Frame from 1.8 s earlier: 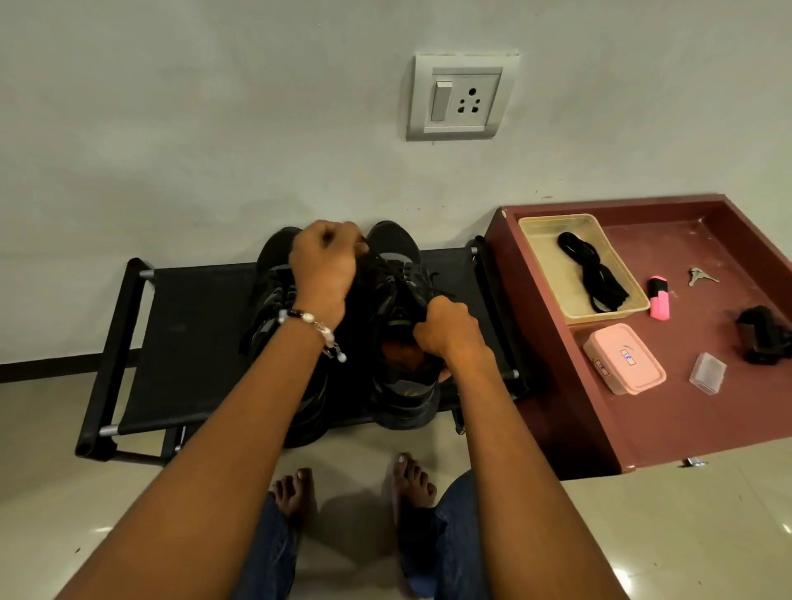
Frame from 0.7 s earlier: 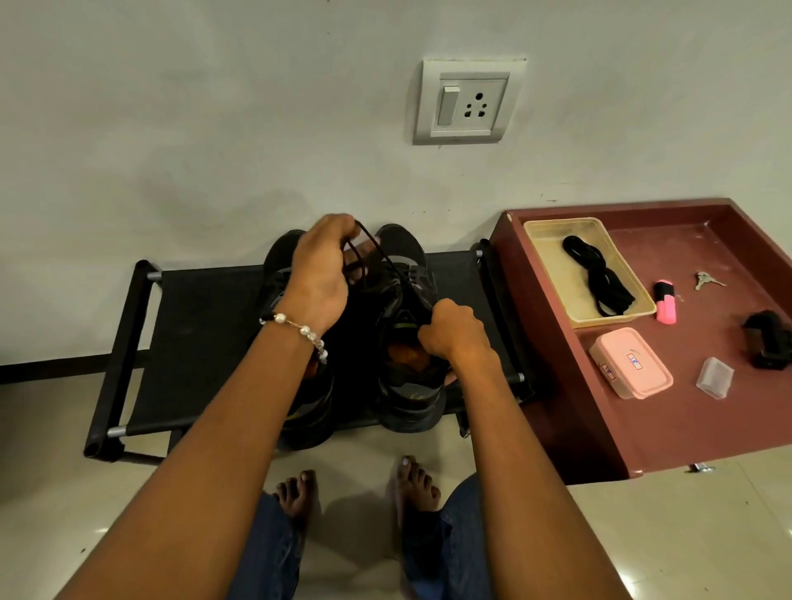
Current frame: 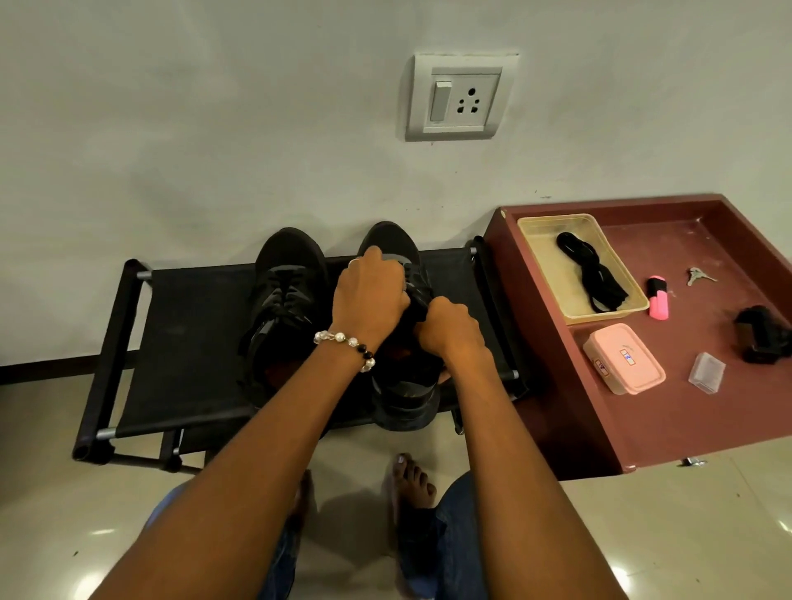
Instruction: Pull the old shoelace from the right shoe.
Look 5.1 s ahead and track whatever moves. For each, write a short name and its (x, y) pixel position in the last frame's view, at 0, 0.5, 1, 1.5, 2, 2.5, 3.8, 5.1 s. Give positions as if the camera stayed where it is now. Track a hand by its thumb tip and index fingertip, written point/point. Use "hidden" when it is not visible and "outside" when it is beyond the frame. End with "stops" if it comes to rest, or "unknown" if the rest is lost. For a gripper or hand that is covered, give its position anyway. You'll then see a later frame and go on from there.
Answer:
black shoelace: (410, 282) (368, 273) (412, 280) (401, 283) (390, 280) (380, 278) (421, 273) (393, 281)
left hand: (402, 279)/(396, 278) (336, 226)/(340, 233) (405, 283)/(398, 274) (384, 275)/(376, 300) (374, 269)/(366, 274) (372, 307)/(364, 323) (387, 313)/(376, 323) (388, 310)/(376, 323)
right hand: (418, 324)/(429, 322) (420, 325)/(429, 322) (418, 323)/(428, 319) (418, 324)/(427, 322) (406, 309)/(416, 274) (391, 292)/(397, 268) (436, 255)/(434, 249) (404, 281)/(405, 293)

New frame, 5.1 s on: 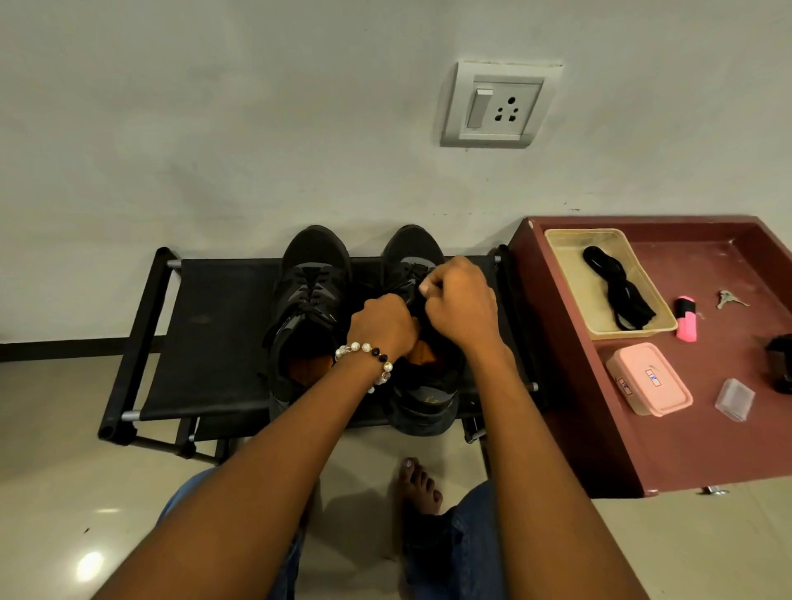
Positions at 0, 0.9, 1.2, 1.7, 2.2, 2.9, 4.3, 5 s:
black shoelace: (418, 285) (418, 285) (458, 258) (420, 286) (415, 283) (421, 286) (438, 282) (424, 273)
left hand: (412, 313)/(399, 325) (411, 313)/(398, 323) (409, 316)/(399, 327) (425, 299)/(407, 310) (398, 283)/(385, 302) (436, 322)/(408, 301) (431, 281)/(428, 279) (402, 257)/(399, 256)
right hand: (430, 286)/(429, 298) (429, 285)/(426, 291) (486, 240)/(479, 242) (425, 291)/(427, 286) (430, 298)/(426, 286) (437, 286)/(436, 290) (456, 315)/(464, 315) (449, 319)/(457, 321)

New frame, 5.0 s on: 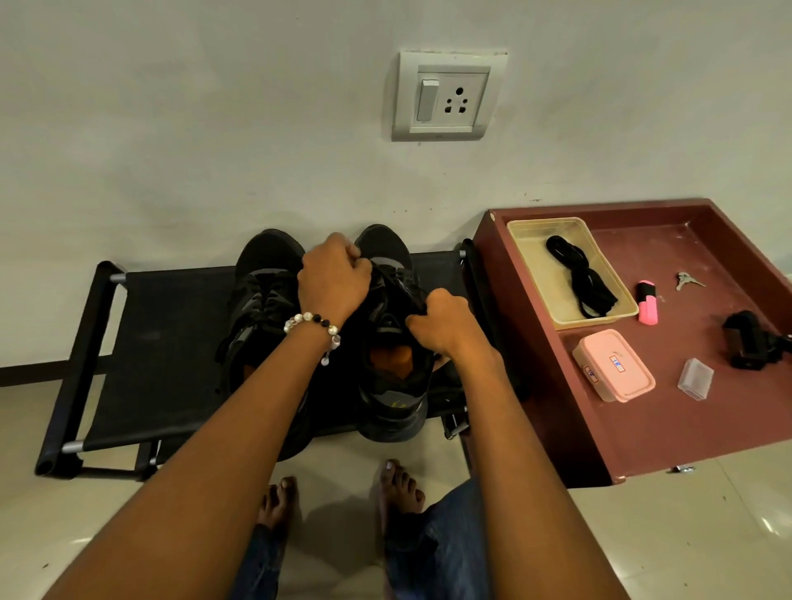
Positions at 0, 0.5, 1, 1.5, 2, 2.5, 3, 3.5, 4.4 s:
black shoelace: (384, 272) (399, 282) (351, 250) (398, 284) (371, 263) (396, 275) (382, 268) (396, 274) (384, 269)
left hand: (360, 257)/(357, 256) (391, 277)/(384, 278) (322, 233)/(331, 230) (393, 281)/(393, 281) (356, 239)/(364, 257) (396, 268)/(396, 266) (369, 249)/(370, 274) (390, 267)/(393, 273) (372, 266)/(384, 252)

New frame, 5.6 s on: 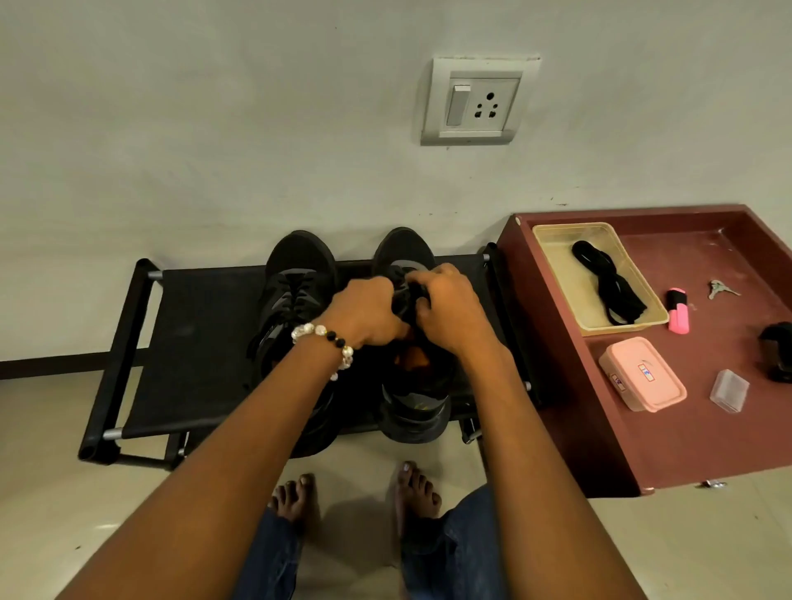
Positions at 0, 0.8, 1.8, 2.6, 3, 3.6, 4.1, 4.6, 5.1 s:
black shoelace: (405, 282) (406, 283) (436, 251) (432, 252) (409, 279) (463, 261) (411, 281) (432, 276) (425, 277)
left hand: (411, 325)/(392, 318) (398, 319)/(384, 328) (402, 315)/(390, 327) (402, 315)/(386, 325) (402, 315)/(385, 324) (402, 317)/(388, 329) (404, 315)/(387, 327) (416, 309)/(386, 314) (421, 272)/(415, 269)
right hand: (424, 299)/(407, 272) (416, 276)/(420, 278) (450, 244)/(443, 241) (451, 238)/(439, 240) (415, 279)/(409, 275) (480, 228)/(472, 228) (418, 277)/(418, 288) (441, 267)/(450, 278) (432, 318)/(442, 312)

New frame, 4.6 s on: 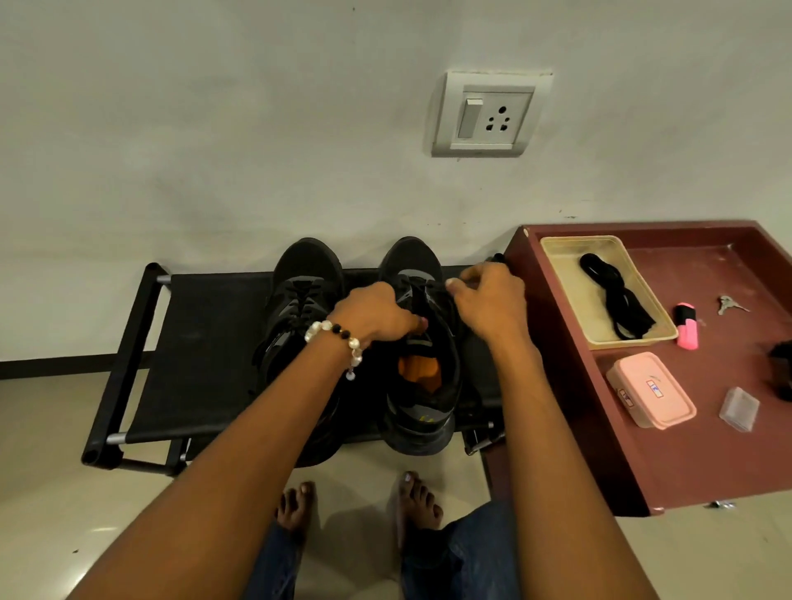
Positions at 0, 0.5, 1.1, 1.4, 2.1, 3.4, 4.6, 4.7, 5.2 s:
black shoelace: (439, 286) (432, 286) (425, 286) (414, 280) (406, 273) (377, 252) (391, 262) (413, 277) (417, 275)
left hand: (423, 320)/(393, 324) (429, 282)/(422, 278) (406, 269)/(400, 278) (405, 260)/(396, 258) (392, 257)/(390, 283) (354, 209)/(362, 210) (388, 217)/(389, 224) (421, 257)/(420, 255) (404, 264)/(395, 285)
right hand: (449, 278)/(457, 288) (439, 329)/(449, 323) (440, 328)/(445, 323) (442, 328)/(447, 330) stops

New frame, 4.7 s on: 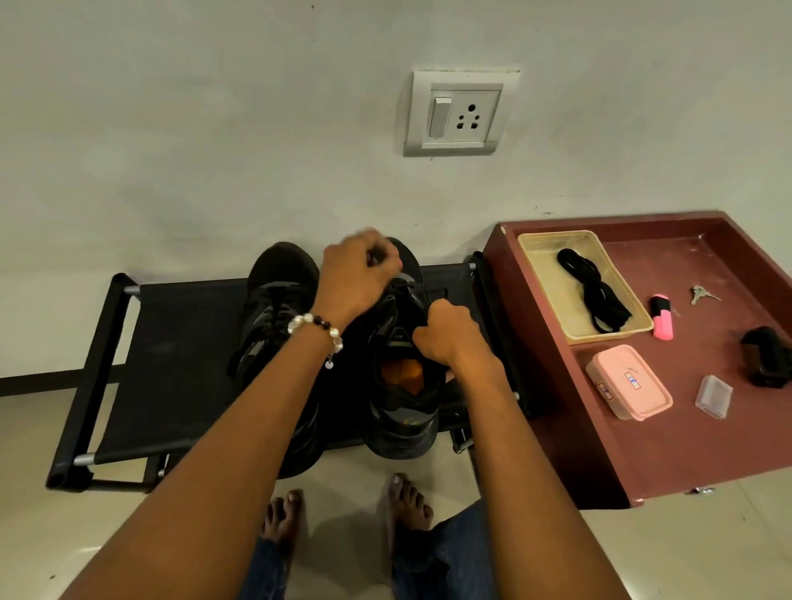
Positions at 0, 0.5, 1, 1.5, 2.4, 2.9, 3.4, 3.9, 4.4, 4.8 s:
black shoelace: (390, 280) (394, 277) (395, 273) (405, 286) (392, 286) (390, 288) (407, 284) (389, 284) (385, 285) (401, 276)
left hand: (397, 258)/(396, 257) (381, 266)/(372, 287) (397, 245)/(393, 257) (399, 280)/(389, 286) (385, 283)/(377, 277) (380, 331)/(367, 338) (384, 327)/(367, 336) (386, 326)/(362, 325) (385, 328)/(372, 339) (389, 328)/(374, 337)
right hand: (421, 331)/(430, 330) (416, 328)/(425, 331) (416, 328)/(426, 332) (417, 326)/(424, 325) (403, 300)/(397, 268) (402, 300)/(398, 289) (430, 276)/(434, 277) (400, 279)/(407, 284) (401, 297)/(390, 273) (414, 264)/(403, 263)

